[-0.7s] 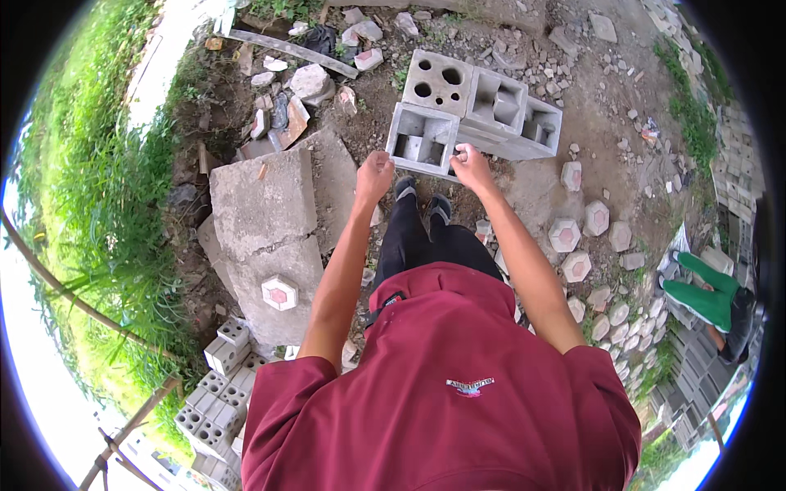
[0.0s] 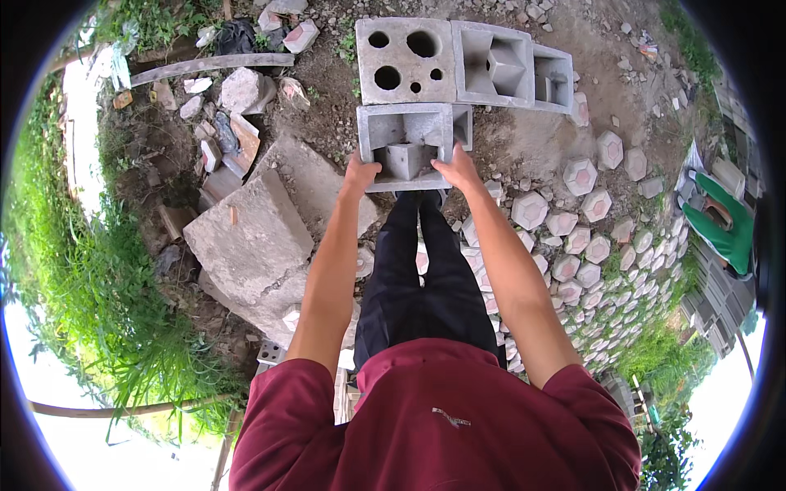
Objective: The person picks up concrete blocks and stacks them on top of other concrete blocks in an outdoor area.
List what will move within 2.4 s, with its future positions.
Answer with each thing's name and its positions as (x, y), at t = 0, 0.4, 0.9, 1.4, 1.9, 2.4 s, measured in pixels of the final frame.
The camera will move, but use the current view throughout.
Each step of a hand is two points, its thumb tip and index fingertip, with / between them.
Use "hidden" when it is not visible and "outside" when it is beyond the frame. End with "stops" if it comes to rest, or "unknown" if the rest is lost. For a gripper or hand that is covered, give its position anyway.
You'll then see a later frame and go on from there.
gray square concrete breeze block: (405, 147) (428, 187) (523, 314) (556, 379) (569, 419) (591, 424)
left hand: (379, 164)/(370, 148) (390, 207)/(388, 177) (461, 301)/(472, 264) (555, 362)/(559, 336) (604, 400)/(593, 391) (618, 404)/(607, 392)
right hand: (433, 162)/(453, 143) (460, 209)/(475, 189) (580, 351)/(572, 313) (555, 410)/(552, 379) (547, 438)/(550, 418) (568, 446)/(565, 433)

